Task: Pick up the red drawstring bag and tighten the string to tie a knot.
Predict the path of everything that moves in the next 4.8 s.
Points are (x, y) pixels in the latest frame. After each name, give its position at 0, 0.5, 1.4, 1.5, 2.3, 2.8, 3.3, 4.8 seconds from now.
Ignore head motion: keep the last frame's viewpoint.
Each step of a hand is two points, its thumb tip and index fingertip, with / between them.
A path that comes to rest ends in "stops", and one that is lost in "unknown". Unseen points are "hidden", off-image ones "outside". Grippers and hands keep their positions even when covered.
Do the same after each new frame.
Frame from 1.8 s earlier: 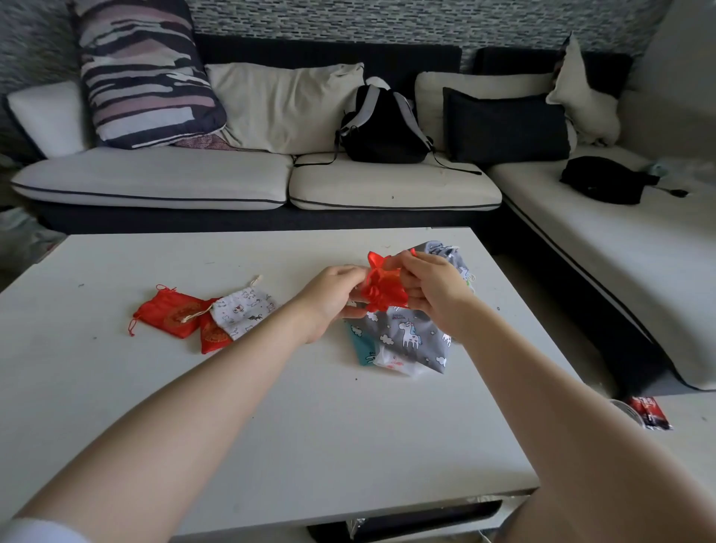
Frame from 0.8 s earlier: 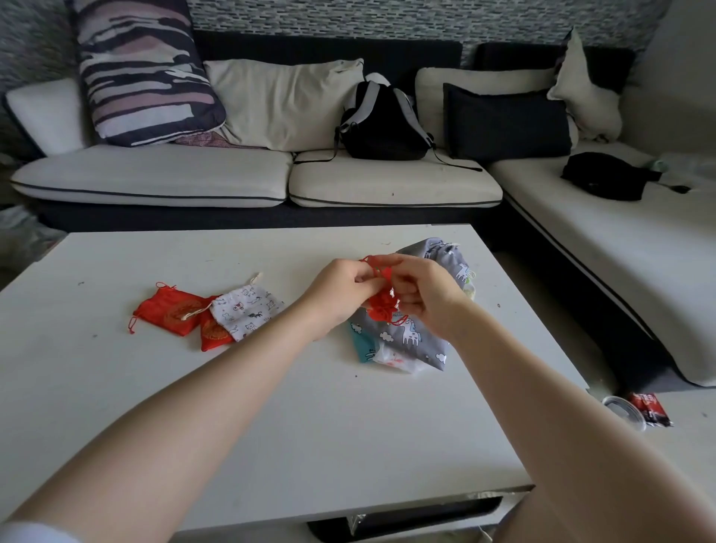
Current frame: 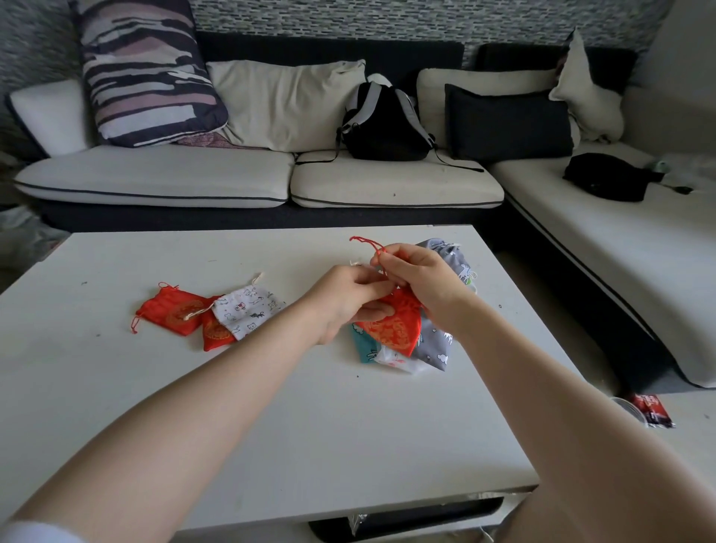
red drawstring bag with gold emblem: (396, 322) (387, 283) (367, 293) (365, 287) (368, 249) (373, 255) (378, 245) (373, 328)
left hand: (393, 283)/(398, 282) (374, 272)/(380, 283) (363, 270)/(373, 295) (361, 267)/(369, 290) (359, 262)/(368, 269) (368, 281)/(370, 280) (355, 259)/(363, 258) (319, 259)/(333, 259)
right hand: (380, 255)/(374, 266) (422, 239)/(411, 232) (382, 277)/(370, 274) (380, 271)/(372, 272) (362, 292)/(361, 286) (371, 281)/(366, 283) (364, 281)/(361, 281) (428, 264)/(439, 277)

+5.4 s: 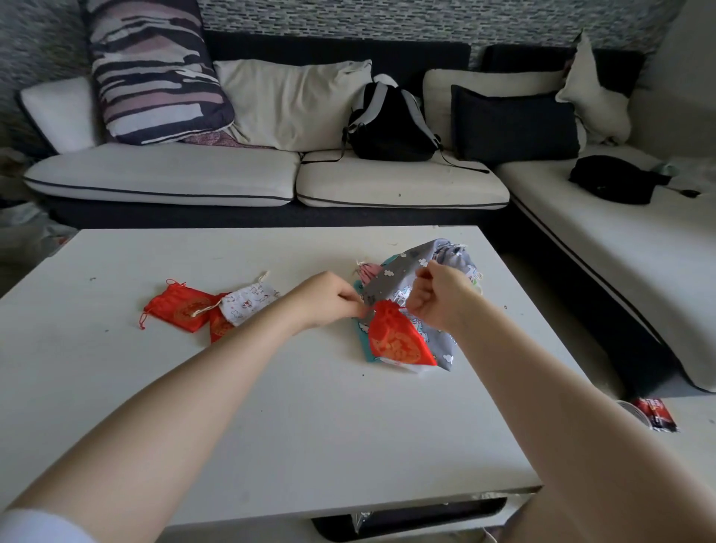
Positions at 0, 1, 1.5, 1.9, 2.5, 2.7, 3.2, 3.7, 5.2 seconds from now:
red drawstring bag with gold emblem: (397, 337) (400, 290) (396, 288) (405, 298) (398, 279) (394, 275) (389, 273) (395, 269) (412, 293)
left hand: (368, 307)/(364, 314) (388, 258)/(393, 272) (395, 249)/(400, 272) (359, 262)/(376, 273) (381, 255)/(388, 273) (385, 256)/(391, 267) (374, 238)/(400, 264) (386, 239)/(395, 252) (385, 272)/(377, 293)
right hand: (427, 266)/(423, 274) (388, 256)/(390, 263) (387, 244)/(398, 255) (387, 251)/(389, 258) (381, 245)/(385, 250) (387, 250)/(395, 252) (394, 225)/(402, 245) (397, 228)/(402, 246) (374, 214)/(378, 245)

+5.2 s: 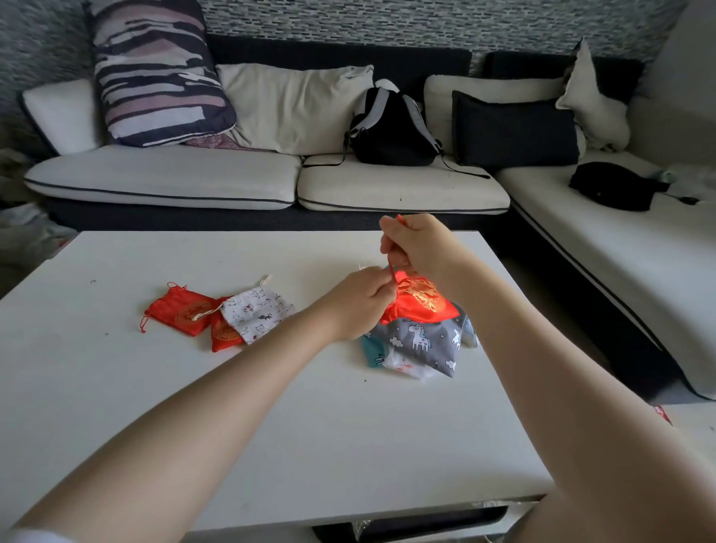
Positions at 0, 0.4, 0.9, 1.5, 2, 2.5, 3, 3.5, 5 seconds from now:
red drawstring bag with gold emblem: (417, 300) (393, 295) (383, 298) (378, 296) (384, 299) (380, 276) (381, 265) (395, 303) (413, 329)
left hand: (390, 278)/(382, 300) (382, 264)/(384, 287) (381, 268)/(390, 282) (381, 269)/(389, 285) (375, 279)/(385, 292) (374, 280)/(384, 295) (369, 281)/(371, 280) (377, 256)/(378, 257) (388, 275)/(399, 280)
right hand: (380, 220)/(384, 251) (379, 262)/(381, 244) (378, 281)/(380, 273) (381, 286)/(375, 269) (386, 280)/(374, 282) (391, 281)/(383, 280) (396, 278)/(390, 286) (389, 265)/(388, 270) (405, 307)/(401, 306)

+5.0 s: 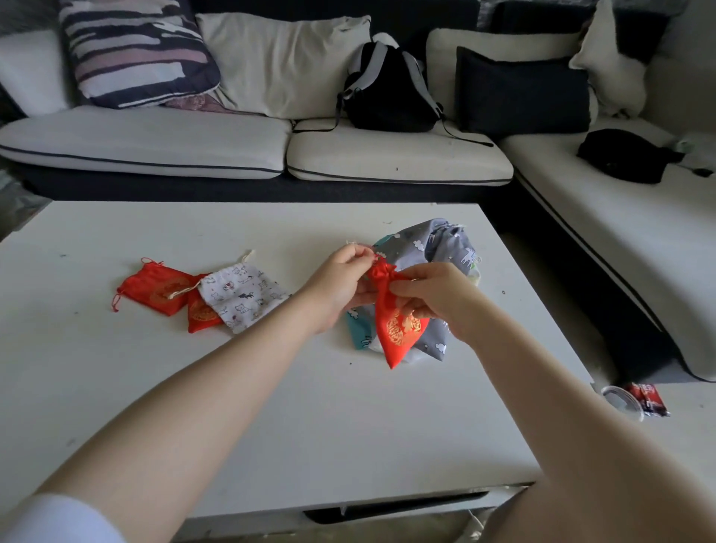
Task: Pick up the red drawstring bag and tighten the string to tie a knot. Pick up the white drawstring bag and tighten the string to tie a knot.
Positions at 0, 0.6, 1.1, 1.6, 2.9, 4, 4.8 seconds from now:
red drawstring bag with gold emblem: (396, 317) (406, 289) (395, 305) stops
white patterned drawstring bag: (242, 294) (242, 294) (255, 296) (277, 282) (376, 297) (378, 364) (350, 373)
left hand: (373, 254)/(385, 260) (271, 291)/(278, 286) (237, 291)/(235, 299) (263, 257)/(266, 260) (318, 257)/(318, 257) (365, 241)/(348, 259) (336, 288)/(349, 300)
right hand: (390, 290)/(386, 290) (371, 296)/(378, 275) (298, 278)/(290, 281) (320, 278)/(309, 280) (420, 245)/(416, 266) (360, 263)/(355, 275) (397, 258)/(387, 260)

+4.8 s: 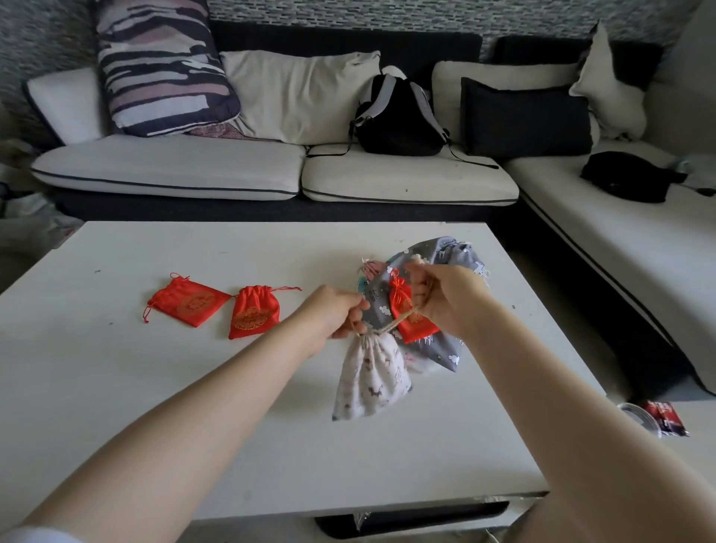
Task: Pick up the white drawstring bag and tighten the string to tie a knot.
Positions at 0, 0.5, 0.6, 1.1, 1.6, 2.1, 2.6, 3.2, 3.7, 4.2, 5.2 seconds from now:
white patterned drawstring bag: (371, 376) (381, 346) (375, 351) (377, 353) (364, 371) (396, 337) (412, 363) (367, 371) (382, 340) (385, 365) (363, 342)
left hand: (358, 298)/(370, 308) (383, 286)/(384, 311) (382, 283)/(383, 304) (366, 297)/(371, 297) (389, 294)/(394, 291) (331, 264)/(331, 277) (363, 336)/(349, 337) (374, 294)/(380, 311) (391, 275)/(406, 284) (382, 294)/(384, 313) (366, 290)/(374, 307)
right hand: (414, 270)/(406, 272) (383, 263)/(367, 274) (381, 299)/(365, 298) (381, 306)/(365, 296) (380, 305)/(370, 308) (435, 290)/(439, 271) (398, 308)/(388, 296) (386, 296)/(385, 317) (382, 270)/(375, 268) (386, 272)/(361, 257) (374, 284)/(367, 280)

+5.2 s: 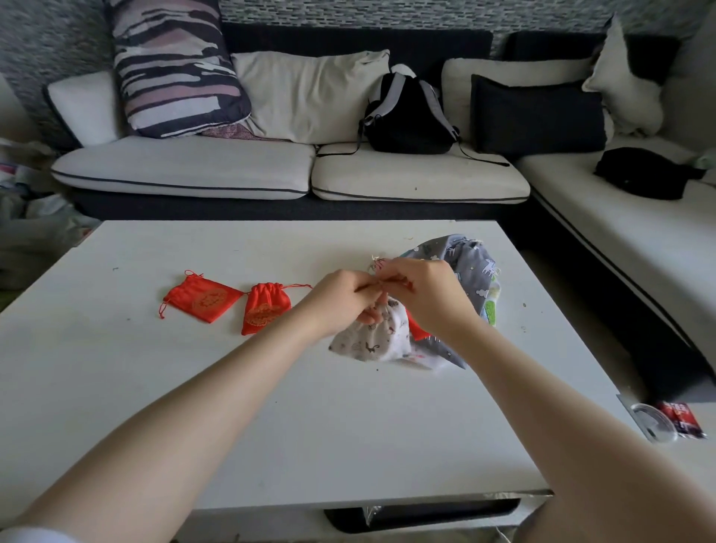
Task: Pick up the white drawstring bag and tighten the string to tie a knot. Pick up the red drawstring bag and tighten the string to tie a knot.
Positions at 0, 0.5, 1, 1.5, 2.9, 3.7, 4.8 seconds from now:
white patterned drawstring bag: (375, 337) (377, 357) (385, 341) (381, 341) (378, 327) (410, 344) (413, 315)
red drawstring bag with gold emblem: (265, 308) (265, 308) (265, 308) (265, 308) (265, 308) (265, 308) (343, 327)
left hand: (377, 286)/(386, 302) (382, 306)/(387, 315) (383, 286)/(377, 286) (387, 278)/(384, 281) (380, 274)/(371, 296) (330, 310)/(330, 301) (335, 345)/(354, 347)
right hand: (385, 280)/(378, 277) (392, 297)/(383, 301) (392, 282)/(392, 289) (392, 278)/(385, 282) (415, 288)/(414, 281) (407, 360)/(394, 323) (344, 326)/(353, 328)

